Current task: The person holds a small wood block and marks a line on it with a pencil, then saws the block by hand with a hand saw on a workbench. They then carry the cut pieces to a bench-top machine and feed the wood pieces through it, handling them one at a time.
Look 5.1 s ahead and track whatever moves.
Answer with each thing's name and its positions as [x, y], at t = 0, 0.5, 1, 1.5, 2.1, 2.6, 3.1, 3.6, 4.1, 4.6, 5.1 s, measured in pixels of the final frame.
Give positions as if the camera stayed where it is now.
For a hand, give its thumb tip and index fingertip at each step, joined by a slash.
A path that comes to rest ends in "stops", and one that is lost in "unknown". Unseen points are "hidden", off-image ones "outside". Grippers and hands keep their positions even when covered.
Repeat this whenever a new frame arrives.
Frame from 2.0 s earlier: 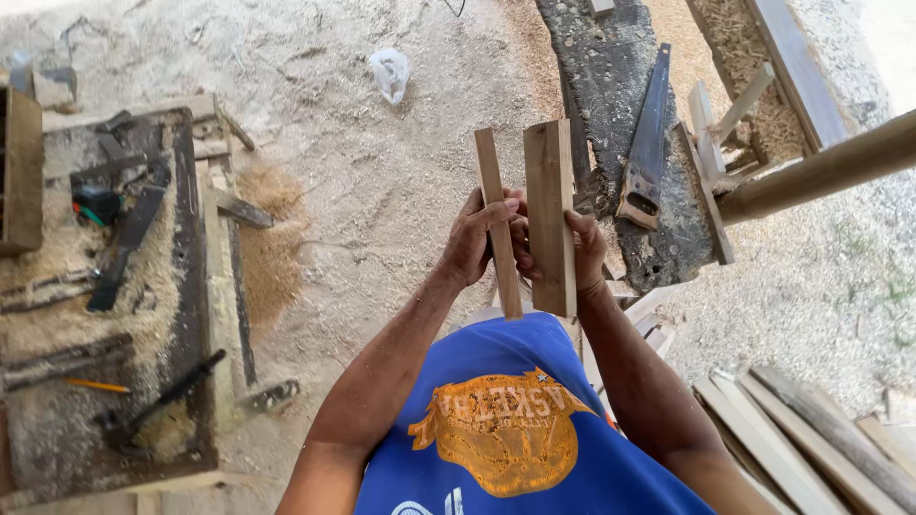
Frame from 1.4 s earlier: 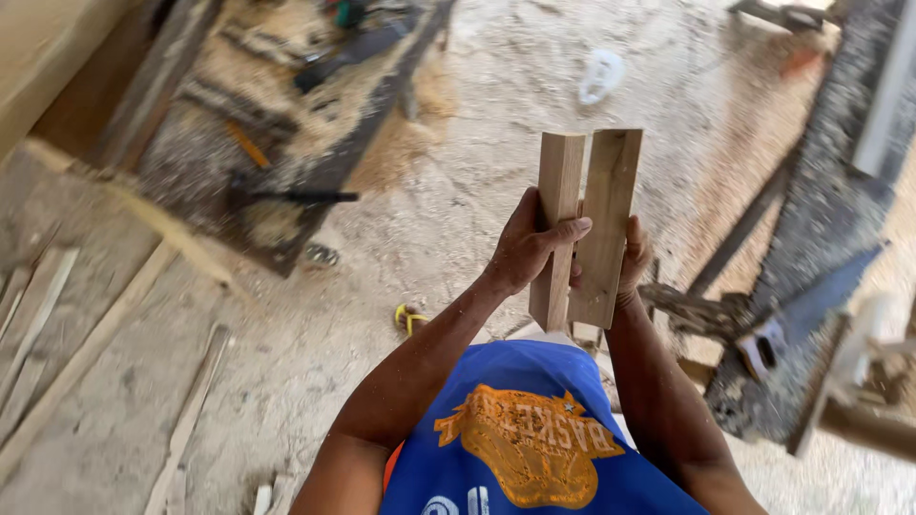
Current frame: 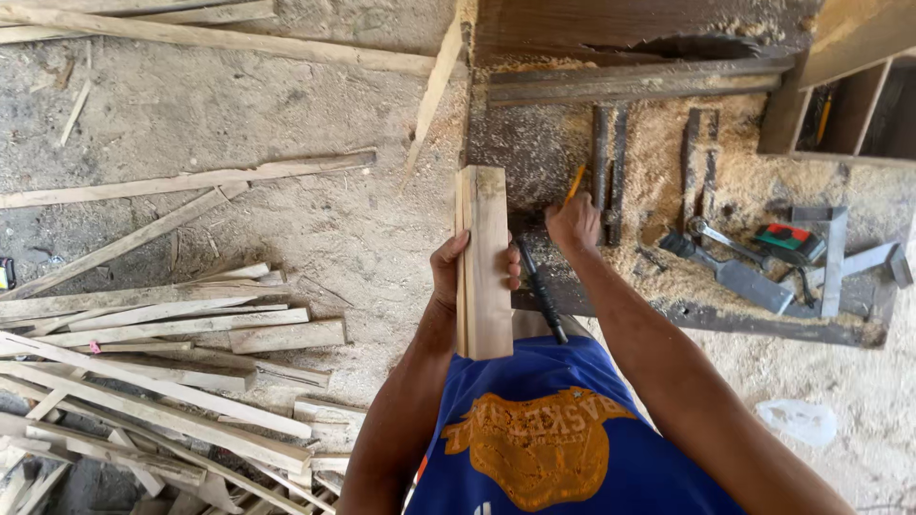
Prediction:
thick short wood block: [490, 262] [592, 280] [719, 414] outside outside outside outside outside outside outside outside
thin short wood block: [464, 262] [577, 272] [727, 431] outside outside outside outside outside outside outside outside
orange pencil: [575, 185] [669, 278] outside outside outside outside outside outside outside outside outside
left hand: [461, 233]/[508, 236] [611, 254]/[619, 249] [735, 433]/[731, 396] outside outside outside outside outside outside outside outside
right hand: [554, 203]/[574, 196] [600, 279]/[611, 274] [704, 434]/[727, 442] outside outside outside outside outside outside outside outside

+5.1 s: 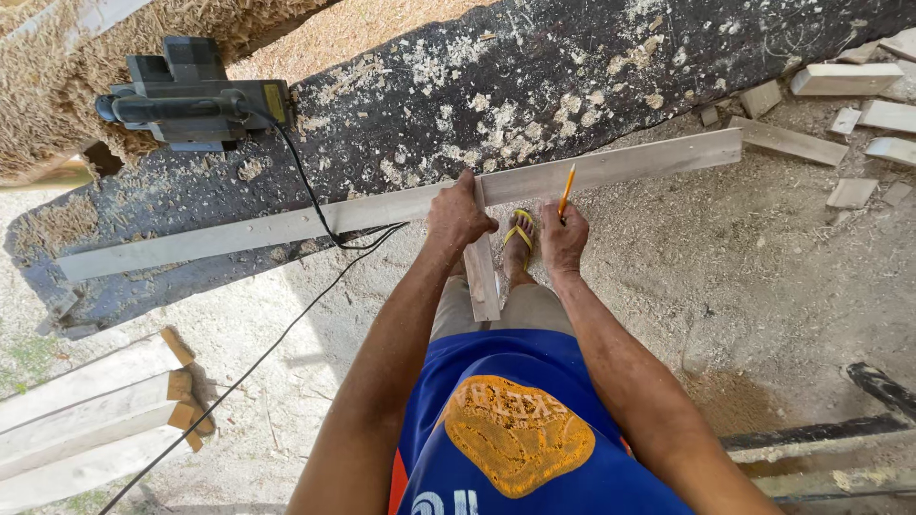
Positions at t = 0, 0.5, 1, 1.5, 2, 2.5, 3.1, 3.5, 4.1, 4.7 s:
thick short wood block: [485, 252] [490, 254] [492, 253] [496, 250] [496, 252] [495, 251] [480, 214] [385, 167] [468, 75] [805, 19]
thin short wood block: [474, 255] [477, 258] [480, 257] [485, 255] [484, 256] [483, 256] [463, 224] [404, 154] [488, 79] outside
orange pencil: [567, 190] [528, 214] [514, 205] [507, 205] [510, 204] [512, 203] [679, 166] [740, 103] outside outside
long pale wood strip: [404, 206] [418, 204] [412, 203] [408, 202] [414, 201] [416, 200] [383, 199] [360, 194] [294, 183] [294, 183]
left hand: [501, 227]/[475, 185] [501, 228]/[473, 185] [502, 221]/[479, 183] [504, 221]/[482, 179] [503, 217]/[483, 177] [506, 219]/[484, 178] [473, 186]/[442, 140] [360, 142]/[316, 63] [476, 7]/[516, 7] outside
right hand: [542, 185]/[536, 196] [528, 190]/[506, 198] [479, 190]/[470, 185] [482, 197]/[470, 184] [490, 189]/[478, 182] [492, 191]/[480, 183] [666, 136]/[663, 164] [684, 100]/[753, 118] [545, 45]/outside outside

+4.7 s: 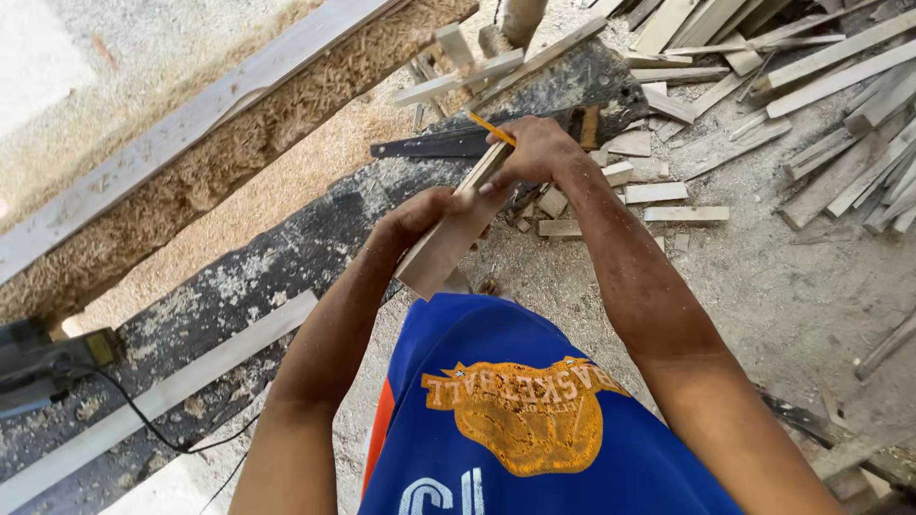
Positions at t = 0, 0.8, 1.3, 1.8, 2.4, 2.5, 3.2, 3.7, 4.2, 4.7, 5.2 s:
thick short wood block: [457, 225] [531, 133] [560, 138] [420, 225] [419, 225] [419, 224] [417, 228] [417, 228] [410, 220] [377, 211] [392, 231]
thin short wood block: [445, 213] [550, 139] [580, 131] [430, 232] stops
orange pencil: [492, 130] outside [572, 69] [533, 151] [492, 161] [497, 157] [465, 182] [461, 170] [455, 167] [446, 165] [466, 167]
left hand: [466, 184]/[483, 201] [527, 99]/[568, 118] [561, 107]/[559, 118] [447, 224]/[431, 198] [416, 238]/[405, 202] [414, 236]/[403, 202] [403, 212]/[408, 267] [396, 224]/[402, 287] [382, 250]/[357, 263] [350, 214]/[309, 247] [440, 193]/[431, 189]
right hand: [488, 194]/[495, 140] [600, 36]/[584, 41] [576, 95]/[572, 91] [542, 169]/[537, 148] [497, 184]/[496, 153] [501, 177]/[500, 145] [469, 201]/[453, 170] [451, 199]/[452, 173] [446, 180]/[437, 169] [444, 184]/[428, 172] [476, 193]/[448, 165]

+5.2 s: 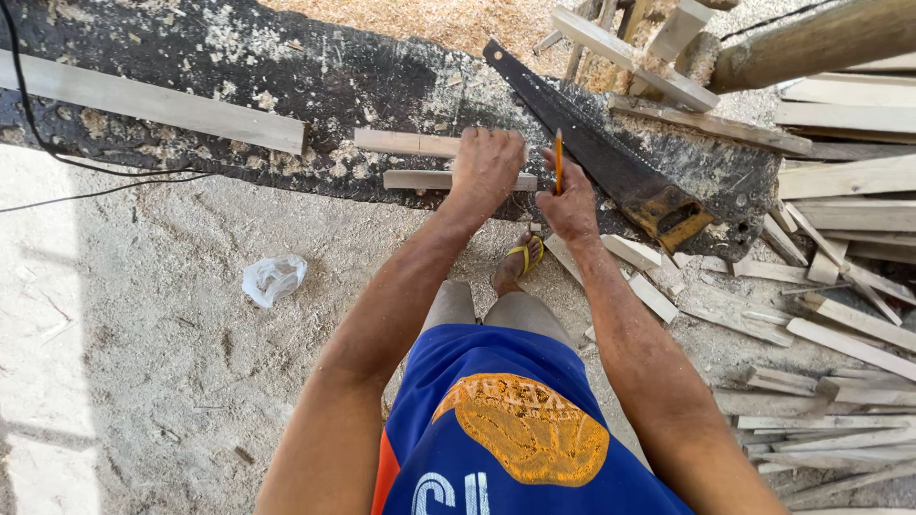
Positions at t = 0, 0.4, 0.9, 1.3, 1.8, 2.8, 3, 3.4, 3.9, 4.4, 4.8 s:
thick short wood block: [434, 145] [457, 168] [458, 167] [458, 167] [452, 167] [456, 169] [455, 169] [479, 176] [517, 163] [547, 188] [632, 202]
thin short wood block: [458, 180] [458, 184] [458, 183] [458, 182] [454, 181] [456, 183] [455, 184] [482, 192] [524, 182] [553, 210] [639, 226]
orange pencil: [558, 163] [550, 173] [543, 175] [546, 179] [542, 176] [548, 172] [550, 174] [561, 194] stops
hand saw with wooden handle: [607, 153] [607, 153] [607, 153] [607, 153] [607, 153] [607, 153] [607, 153] [606, 158] [609, 166] [623, 188] [732, 248]
left hand: [509, 155]/[506, 142] [478, 212]/[478, 145] [475, 167]/[478, 141] [470, 171]/[477, 139] [467, 177]/[471, 139] [483, 175]/[489, 142] [480, 177]/[488, 147] [504, 183]/[509, 157] [549, 189]/[546, 151] [571, 216]/[569, 187] [653, 227]/[656, 208]
right hand: [539, 192]/[543, 139] [522, 187]/[535, 159] [523, 183]/[533, 162] [523, 182]/[535, 162] [519, 181]/[532, 162] [545, 188]/[559, 157] [550, 191]/[572, 159] [625, 231]/[685, 200] [664, 230]/[684, 210] [639, 253]/[650, 249] [688, 340]/[681, 346]

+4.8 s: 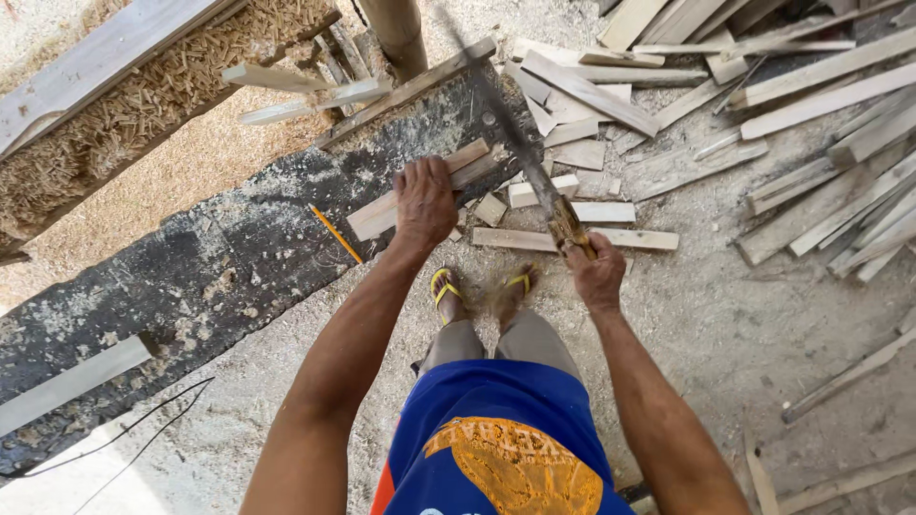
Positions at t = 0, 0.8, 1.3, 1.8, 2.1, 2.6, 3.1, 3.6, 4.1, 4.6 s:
thick short wood block: [419, 183] [437, 99] [436, 102] [433, 105] [435, 104] [435, 105] [434, 104] [435, 102] [439, 101] [441, 95]
thin short wood block: [428, 199] [444, 114] [443, 117] [440, 121] [441, 119] [441, 119] [440, 119] [443, 116] [445, 114] [448, 110]
hand saw with wooden handle: [520, 150] [551, 46] [536, 35] [522, 59] [528, 69] [537, 54] [529, 62] [531, 45] [517, 64] [507, 78]
left hand: [456, 185]/[441, 171] [478, 103]/[459, 78] [491, 105]/[452, 76] [487, 111]/[448, 81] [492, 108]/[453, 74] [493, 109]/[451, 74] [494, 108]/[455, 77] [495, 103]/[457, 70] [476, 85]/[460, 79] [477, 74]/[463, 78]
right hand: [573, 243]/[575, 251] [567, 141]/[573, 145] [560, 131]/[566, 137] [549, 140]/[560, 142] [565, 149]/[574, 143] [564, 146]/[572, 134] [562, 150]/[568, 137] [573, 143]/[576, 151] [569, 145]/[566, 148] [557, 152]/[552, 130]

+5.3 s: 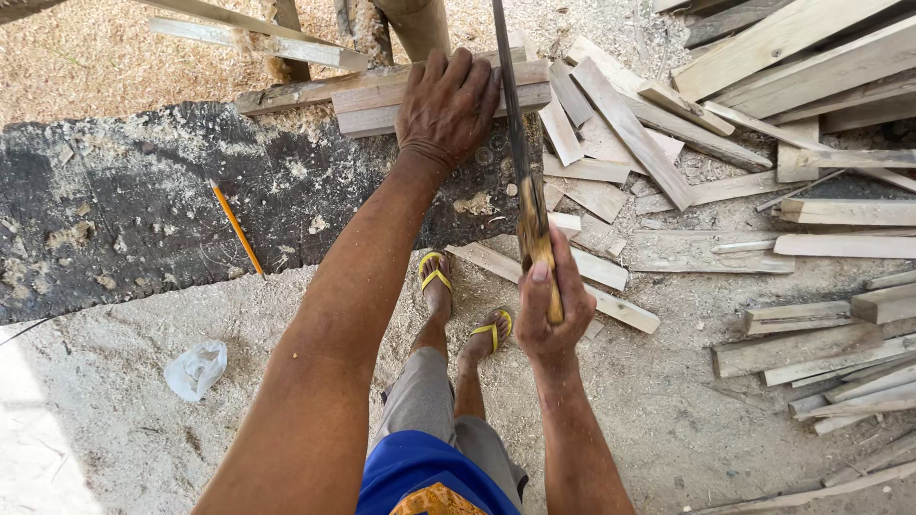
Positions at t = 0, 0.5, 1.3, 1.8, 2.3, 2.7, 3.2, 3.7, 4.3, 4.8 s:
hand saw with wooden handle: [518, 136] [515, 123] [524, 177] [513, 118] [518, 127] [527, 192] [525, 187] [528, 192] [520, 119] [518, 82]
left hand: [495, 77]/[478, 73] [494, 79]/[479, 74] [494, 80]/[479, 74] [503, 142]/[470, 67] [498, 108]/[477, 51] [495, 109]/[477, 56] [500, 114]/[481, 60] [475, 114]/[484, 61] stops
right hand: [544, 268]/[554, 226] [537, 254]/[550, 216] [553, 345]/[569, 301] [529, 251]/[552, 211] [535, 251]/[555, 209] [556, 353]/[567, 309] [551, 337]/[568, 292] [556, 353]/[568, 311] [536, 241]/[548, 199] [542, 213]/[552, 175]

